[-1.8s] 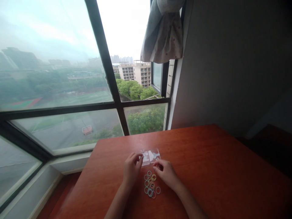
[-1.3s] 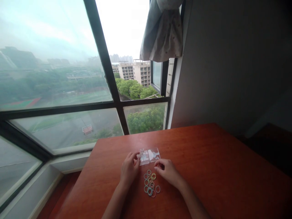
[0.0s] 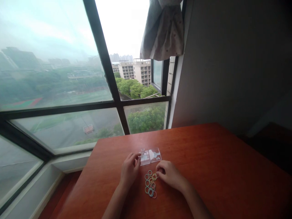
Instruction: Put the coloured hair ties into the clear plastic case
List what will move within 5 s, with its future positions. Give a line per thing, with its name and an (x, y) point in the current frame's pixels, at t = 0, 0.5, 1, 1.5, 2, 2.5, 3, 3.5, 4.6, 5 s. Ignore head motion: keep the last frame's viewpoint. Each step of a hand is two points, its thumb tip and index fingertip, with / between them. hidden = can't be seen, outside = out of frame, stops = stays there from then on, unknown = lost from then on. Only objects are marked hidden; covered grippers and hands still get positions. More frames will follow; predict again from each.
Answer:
pink hair tie: (157, 173) (153, 163) (142, 155) (142, 156) hidden hidden hidden hidden hidden hidden
pink hair tie: (153, 185) (153, 185) (153, 185) (153, 185) (153, 185) (153, 185) (154, 186) (154, 185) (153, 162) (143, 156)
left hand: (140, 158)/(142, 157) (152, 167)/(154, 168) (142, 156)/(142, 156) (141, 155)/(142, 155) (142, 156)/(142, 156) (140, 154)/(140, 156) (140, 155)/(141, 155) (140, 154)/(141, 156) (152, 165)/(154, 166) (142, 155)/(143, 156)
right hand: (159, 173)/(157, 174) (156, 164)/(156, 166) (157, 167)/(155, 168) (156, 170)/(155, 171) (155, 175)/(154, 175) (157, 185)/(154, 182) (157, 184)/(154, 183) (157, 184)/(154, 183) (156, 165)/(154, 166) (156, 168)/(154, 169)

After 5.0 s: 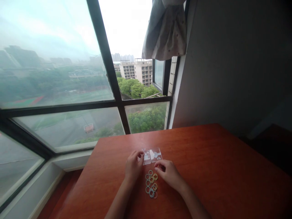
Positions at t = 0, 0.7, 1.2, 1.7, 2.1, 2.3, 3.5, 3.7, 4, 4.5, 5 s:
pink hair tie: (155, 195) (155, 195) (155, 195) (154, 192) (154, 183) (155, 172) (144, 153) (144, 153) hidden hidden hidden
right hand: (156, 168)/(155, 169) (156, 171)/(155, 173) (156, 185)/(154, 184) (156, 190)/(154, 193) (156, 182)/(155, 183) (157, 172)/(156, 174) (156, 166)/(156, 169) (156, 167)/(156, 170) (158, 166)/(157, 168) (158, 168)/(157, 170) (155, 181)/(152, 181)

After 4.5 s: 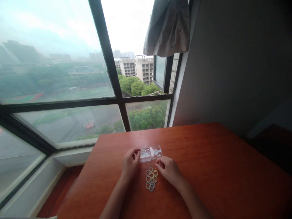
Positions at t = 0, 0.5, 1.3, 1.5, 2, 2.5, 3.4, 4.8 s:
pale peach hair tie: hidden hidden (155, 172) (156, 172) (156, 165) (154, 161) hidden hidden
yellow hair tie: (156, 173) (156, 173) (156, 173) (156, 173) (156, 173) (156, 173) (156, 173) (149, 159)
left hand: (140, 152)/(141, 152) (140, 153)/(141, 153) (140, 153)/(141, 153) (140, 153)/(141, 153) (145, 156)/(146, 156) (154, 163)/(154, 165) (139, 156)/(140, 157) (148, 159)/(148, 162)
right hand: (158, 165)/(157, 167) (155, 178)/(152, 177) (157, 172)/(157, 171) (158, 172)/(157, 173) (157, 166)/(157, 168) (156, 163)/(156, 164) (158, 169)/(157, 170) (157, 164)/(156, 165)

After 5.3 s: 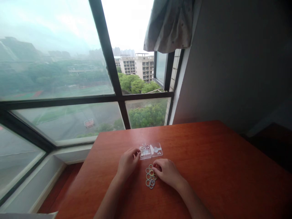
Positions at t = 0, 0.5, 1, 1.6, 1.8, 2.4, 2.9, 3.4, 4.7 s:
yellow hair tie: (151, 173) (152, 171) (152, 172) (153, 158) (154, 159) (153, 158) (143, 155) (141, 155) hidden
left hand: (139, 153)/(140, 155) (139, 153)/(140, 153) (140, 154)/(142, 154) (151, 161)/(152, 161) (153, 162)/(154, 163) (152, 161)/(153, 163) (143, 156)/(144, 158) (139, 155)/(141, 155) (139, 156)/(142, 156)
right hand: (154, 168)/(154, 169) (155, 169)/(154, 170) (154, 172)/(154, 172) (155, 161)/(155, 163) (157, 159)/(157, 160) (155, 160)/(155, 161) (156, 162)/(156, 163) (155, 169)/(154, 170) (155, 171)/(154, 172)

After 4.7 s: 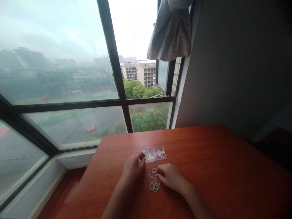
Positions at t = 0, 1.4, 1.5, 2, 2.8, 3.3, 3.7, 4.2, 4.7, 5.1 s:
yellow hair tie: (156, 176) (147, 156) (146, 156) hidden hidden hidden hidden hidden hidden hidden
yellow hair tie: (162, 183) (162, 183) (162, 183) (162, 183) (159, 163) (152, 160) (145, 158) stops
left hand: (143, 159)/(145, 159) (145, 156)/(146, 159) (145, 155)/(145, 158) (144, 156)/(144, 159) (158, 165)/(158, 167) (154, 161)/(153, 165) (144, 156)/(144, 158) (142, 155)/(143, 155) stops
right hand: (159, 175)/(158, 176) (162, 165)/(160, 165) (161, 165)/(160, 165) (164, 184)/(162, 181) (161, 164)/(162, 167) (161, 164)/(160, 166) (161, 167)/(160, 169) (160, 170)/(159, 171) (160, 185)/(155, 184) (159, 181)/(156, 182)

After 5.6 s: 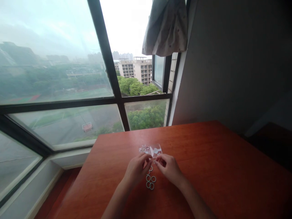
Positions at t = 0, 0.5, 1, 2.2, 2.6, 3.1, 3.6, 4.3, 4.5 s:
light blue hair tie: (153, 161) (150, 158) (145, 155) hidden hidden hidden hidden hidden hidden
pale mint hair tie: (151, 168) (151, 168) (151, 168) (151, 168) (151, 168) (152, 165) (152, 160) (145, 156) (145, 155)
left hand: (151, 161)/(152, 161) (149, 160)/(150, 162) (144, 155)/(145, 157) (143, 155)/(145, 156) (143, 155)/(145, 156) (148, 159)/(150, 159) (150, 162)/(152, 164) (145, 158)/(147, 158) (144, 157)/(146, 158)
right hand: (156, 162)/(156, 164) (157, 163)/(156, 164) (157, 163)/(155, 164) (153, 168)/(152, 167) (153, 169)/(152, 169) (154, 165)/(152, 166) (155, 163)/(153, 164) (155, 164)/(154, 166) (155, 164)/(153, 167)

